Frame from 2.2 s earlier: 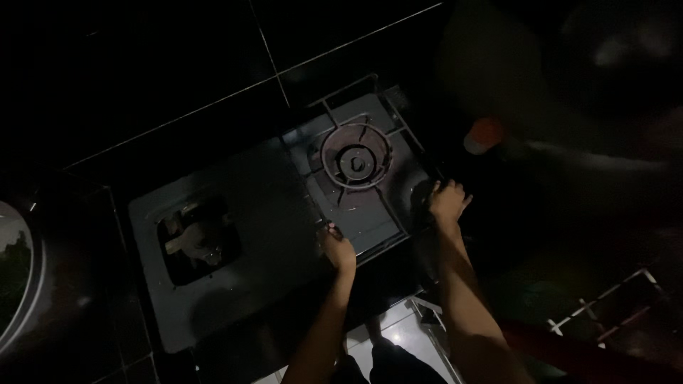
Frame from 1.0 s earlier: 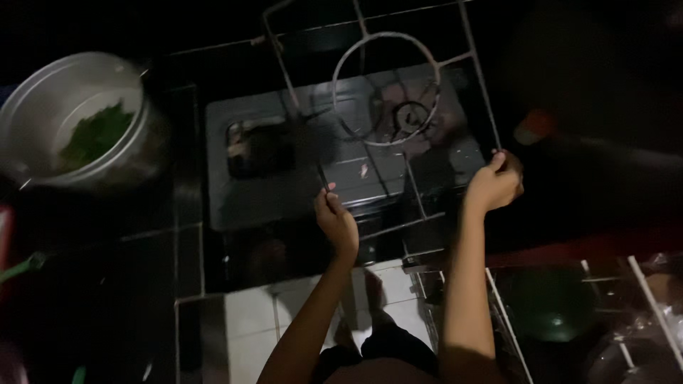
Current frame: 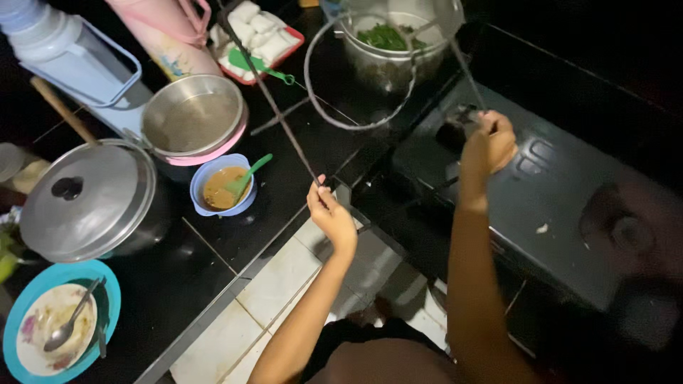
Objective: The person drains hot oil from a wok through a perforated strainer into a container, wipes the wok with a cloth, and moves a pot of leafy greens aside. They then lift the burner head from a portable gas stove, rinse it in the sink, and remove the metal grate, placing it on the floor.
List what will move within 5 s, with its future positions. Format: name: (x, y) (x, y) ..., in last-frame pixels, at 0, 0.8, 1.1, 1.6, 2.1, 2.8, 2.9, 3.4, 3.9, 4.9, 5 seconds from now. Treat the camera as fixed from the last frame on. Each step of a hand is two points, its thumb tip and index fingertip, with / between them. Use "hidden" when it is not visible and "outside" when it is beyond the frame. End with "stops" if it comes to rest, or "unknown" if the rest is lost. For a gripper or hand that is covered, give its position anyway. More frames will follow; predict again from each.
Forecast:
metal stove grate with central ring: (361, 71) (355, 70) (347, 67) (339, 69) (292, 39) outside outside hidden hidden outside outside
left hand: (320, 188)/(320, 177) (329, 177)/(325, 167) (310, 165)/(306, 157) (305, 170)/(302, 161) (250, 174)/(244, 166) outside outside outside outside outside outside
right hand: (493, 117)/(488, 114) (451, 107)/(441, 109) (431, 120)/(423, 118) (422, 126)/(417, 125) (403, 94)/(398, 94) (240, 154)/(237, 151) (207, 174)/(203, 170) outside outside outside outside

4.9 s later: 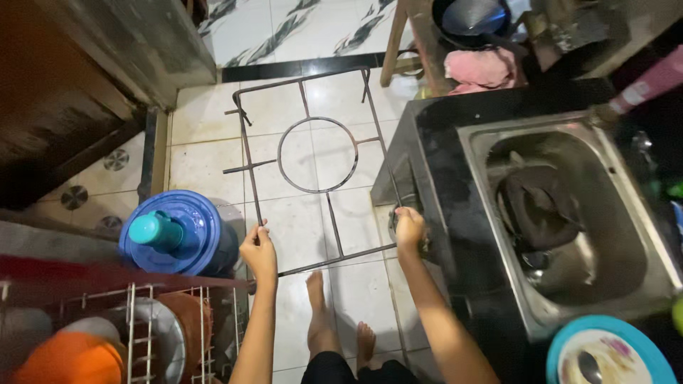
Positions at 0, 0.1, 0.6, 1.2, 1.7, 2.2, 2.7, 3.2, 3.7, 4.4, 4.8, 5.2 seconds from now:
metal stove grate with central ring: (318, 157) (307, 147) (307, 138) (323, 128) (335, 118) (317, 127) stops
left hand: (261, 229)/(263, 221) (257, 222)/(259, 214) (260, 202)/(261, 197) (279, 173)/(280, 171) (301, 170)/(301, 165) (319, 163)/(303, 146) (355, 166)/(343, 140) (425, 227)/(435, 197) outside outside unknown
right hand: (402, 211)/(397, 213) (394, 201)/(387, 205) (382, 193)/(376, 197) (384, 184)/(378, 190) (391, 166)/(392, 169) (335, 160)/(351, 148) (357, 167)/(375, 151) (430, 230)/(466, 229) outside outside unknown

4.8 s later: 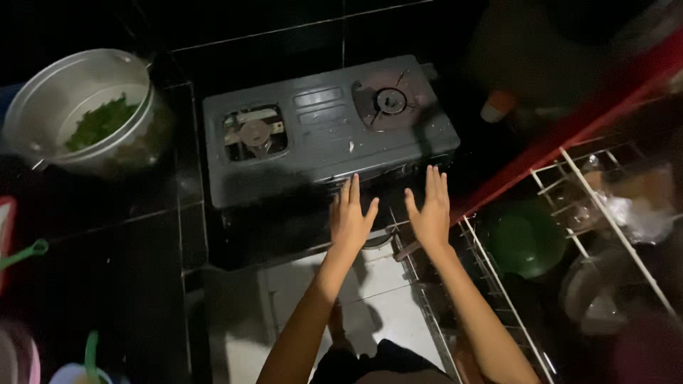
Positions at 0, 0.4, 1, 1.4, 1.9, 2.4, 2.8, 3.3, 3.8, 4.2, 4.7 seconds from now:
rusty square burner plate with prongs: (391, 101) (391, 101) (391, 101) (370, 102) (369, 98) (375, 91) (341, 82) (197, 186) outside outside outside
left hand: (376, 200)/(354, 175) (383, 132)/(368, 118) (346, 117)/(340, 116) (345, 111)/(342, 110) (344, 104)/(342, 104) (343, 89)/(343, 93) (309, 103)/(307, 108) (193, 242)/(195, 247) outside outside outside
right hand: (408, 192)/(433, 167) (412, 124)/(429, 109) (411, 98)/(417, 93) (409, 92)/(414, 91) (407, 90)/(411, 88) (413, 83)/(416, 85) (380, 74)/(383, 75) (247, 161)/(251, 159) (145, 335)/(146, 331) outside outside

